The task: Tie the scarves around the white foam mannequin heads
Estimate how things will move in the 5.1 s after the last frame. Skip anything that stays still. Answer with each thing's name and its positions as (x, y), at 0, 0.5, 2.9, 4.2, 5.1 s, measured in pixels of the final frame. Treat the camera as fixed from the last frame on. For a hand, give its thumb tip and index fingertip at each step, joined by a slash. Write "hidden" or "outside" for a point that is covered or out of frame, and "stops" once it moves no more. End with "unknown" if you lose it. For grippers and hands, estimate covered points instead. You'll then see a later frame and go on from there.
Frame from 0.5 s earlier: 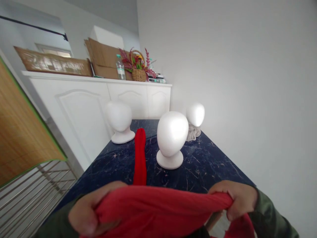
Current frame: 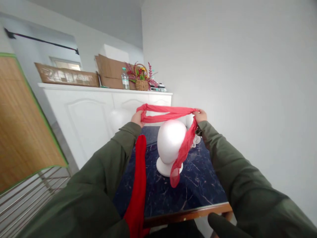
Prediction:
white foam mannequin head: (171, 143) (171, 143) (171, 143) (207, 132) (208, 133)
coral pink scarf: (173, 113) (186, 186) (165, 178) (201, 150) (200, 151)
deep red scarf: (139, 188) (139, 188) (139, 188) (139, 188) (146, 170)
left hand: (146, 110)/(149, 110) (157, 158)/(161, 160) unknown
right hand: (194, 112)/(193, 111) (184, 159)/(185, 160) (172, 175)/(171, 168) (208, 153)/(211, 146) (182, 166)/(180, 166)

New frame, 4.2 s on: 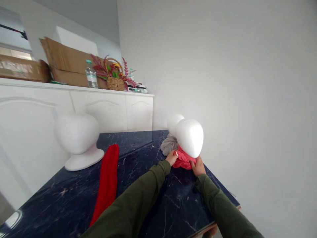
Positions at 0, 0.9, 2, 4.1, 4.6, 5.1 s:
white foam mannequin head: (79, 137) (79, 137) (76, 137) (103, 194) stops
deep red scarf: (107, 183) (106, 210) (154, 193) hidden (92, 200) (159, 194)
right hand: (191, 161)/(194, 154) (160, 186)/(159, 185) (147, 180)/(147, 182) unknown

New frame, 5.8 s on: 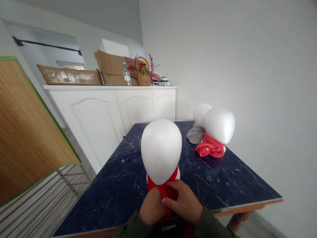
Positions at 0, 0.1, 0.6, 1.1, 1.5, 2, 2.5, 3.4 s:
white foam mannequin head: (161, 151) (161, 151) (161, 151) (161, 151) (162, 151) (215, 146) (247, 149) (245, 149)
deep red scarf: (163, 189) (164, 191) (170, 205) (168, 191) (167, 191) (204, 185) (238, 185) (235, 183)
left hand: (174, 194)/(179, 186) (173, 195)/(176, 189) (172, 189)/(174, 183) (137, 181)/(143, 174) (148, 186)/(147, 172) (195, 194)/(192, 170) (228, 194)/(222, 172) (168, 176)/(173, 170)
right hand: (164, 201)/(165, 188) (164, 203)/(168, 195) (180, 179)/(176, 180) (188, 168)/(191, 170) (181, 180)/(178, 168) (218, 177)/(210, 170) (251, 178)/(244, 175) (162, 162)/(158, 164)

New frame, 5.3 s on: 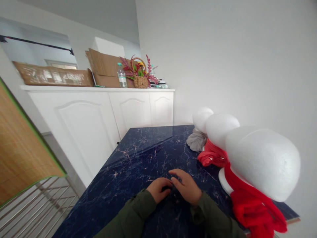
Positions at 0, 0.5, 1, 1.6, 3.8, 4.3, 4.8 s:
white foam mannequin head: (261, 163) (261, 163) (257, 163) (175, 136) (175, 140) stops
deep red scarf: (253, 207) (253, 207) (254, 210) (176, 181) (185, 102) outside (149, 185)
left hand: (169, 192)/(173, 187) (184, 187)/(188, 182) (263, 225)/(239, 185) (178, 171)/(169, 152) (132, 106)/(135, 106) unknown

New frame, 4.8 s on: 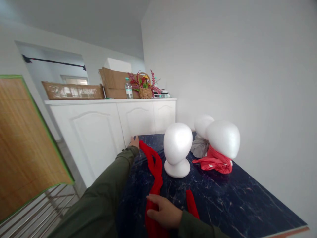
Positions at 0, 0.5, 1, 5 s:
white foam mannequin head: (178, 146) (178, 145) (178, 146) (124, 143)
coral pink scarf: (215, 162) (215, 162) (215, 162) (226, 145)
deep red scarf: (156, 188) (158, 207) stops
right hand: (151, 213)/(146, 196) (185, 171)/(187, 164) (184, 173)/(185, 164) (224, 130)/(226, 130)

